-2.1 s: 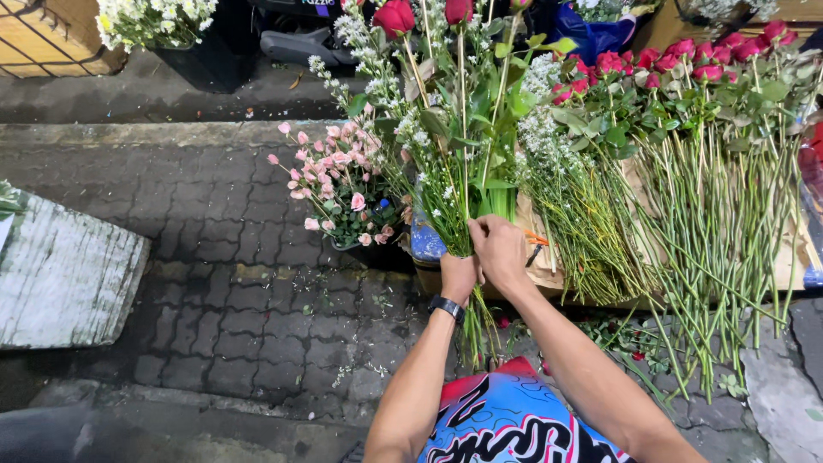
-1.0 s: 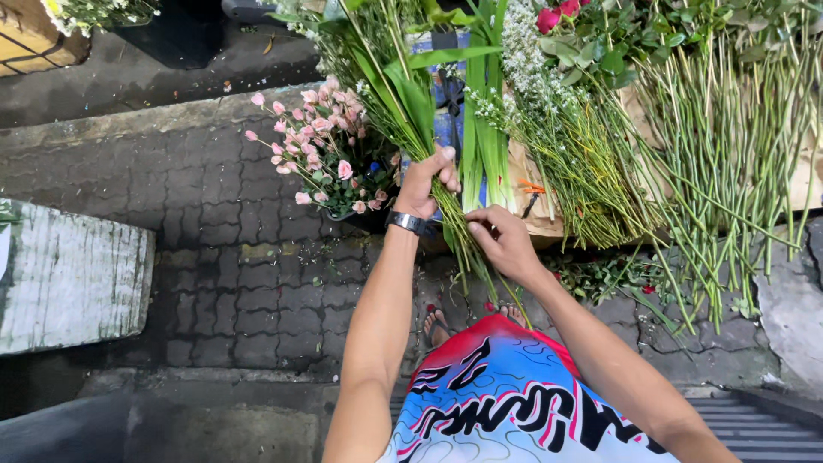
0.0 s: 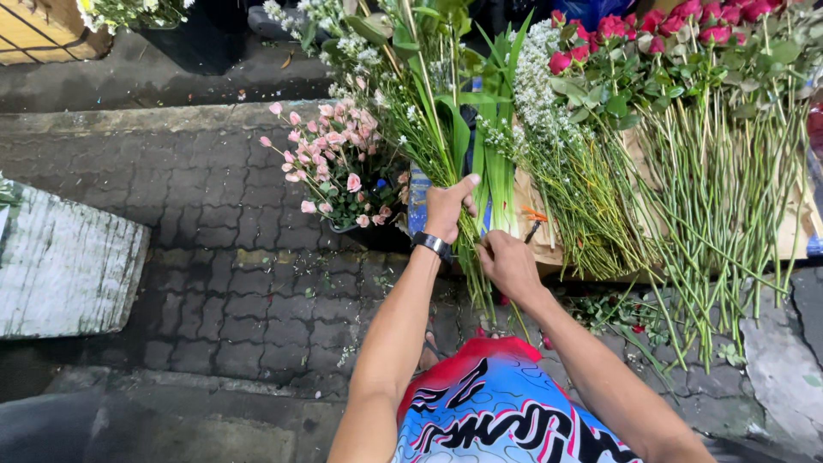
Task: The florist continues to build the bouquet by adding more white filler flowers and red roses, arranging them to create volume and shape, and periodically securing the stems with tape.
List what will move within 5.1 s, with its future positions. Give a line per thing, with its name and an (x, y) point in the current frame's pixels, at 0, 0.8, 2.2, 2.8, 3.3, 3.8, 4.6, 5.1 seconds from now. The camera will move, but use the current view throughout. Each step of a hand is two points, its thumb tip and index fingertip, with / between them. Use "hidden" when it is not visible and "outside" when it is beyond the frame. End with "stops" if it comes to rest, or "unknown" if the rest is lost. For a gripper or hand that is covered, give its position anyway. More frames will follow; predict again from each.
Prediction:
bouquet of red roses, white filler flowers and leaves: (427, 118) (402, 117) (412, 101) (413, 107) (396, 103) (414, 97) (396, 112) (399, 108)
left hand: (476, 179)/(471, 197) (461, 162)/(452, 180) (470, 186)/(468, 203) (469, 191)/(470, 210) (453, 188)/(453, 203) (464, 201)/(465, 212) (460, 191)/(460, 199) (457, 192)/(461, 206)
right hand: (478, 248)/(484, 246) (487, 255)/(490, 247) (485, 259)/(484, 254) (487, 266)/(488, 265) (471, 276)/(481, 277) (436, 148)/(431, 146) (440, 124)/(439, 122) (420, 127)/(429, 124)

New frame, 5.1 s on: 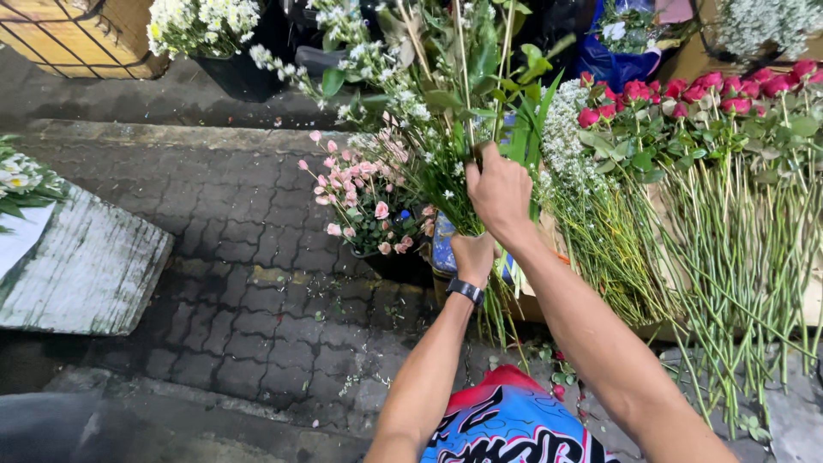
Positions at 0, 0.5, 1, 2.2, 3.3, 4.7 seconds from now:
bouquet of red roses, white filler flowers and leaves: (450, 144) (455, 147) (464, 152) (472, 153) (456, 110) (456, 148)
left hand: (493, 227)/(496, 240) (495, 238)/(491, 232) (497, 240)/(493, 243) (494, 252)/(496, 256) (403, 193)/(401, 180) (476, 241)/(469, 262)
right hand: (471, 163)/(478, 160) (477, 166)/(485, 162) (476, 174)/(482, 173) (488, 192)/(493, 190) (423, 235)/(429, 225) (449, 141)/(453, 148)

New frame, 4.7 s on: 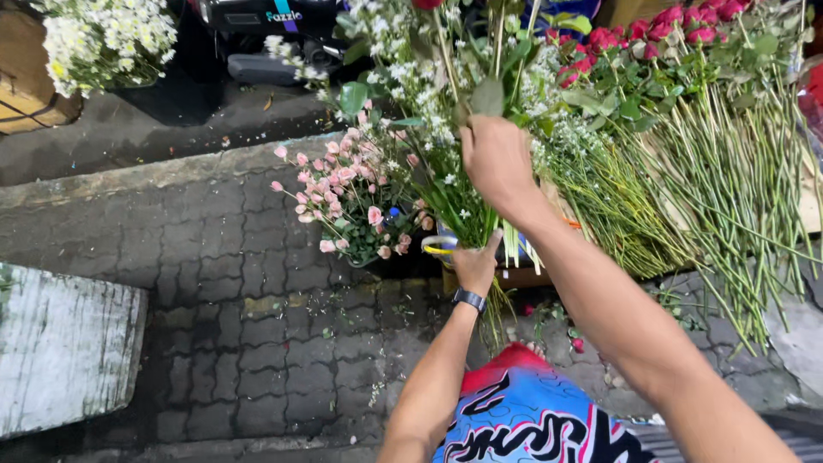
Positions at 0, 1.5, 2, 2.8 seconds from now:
bouquet of red roses, white filler flowers and leaves: (463, 141) (456, 140) (480, 143) (509, 134)
yellow tape roll: (438, 246) hidden (471, 236) hidden
left hand: (499, 233)/(496, 255) (498, 250)/(494, 278) (513, 241)/(515, 261) (548, 234)/(556, 248)
right hand: (462, 137)/(465, 143) (439, 165)/(435, 163) (479, 182)/(482, 183) (509, 173)/(512, 180)

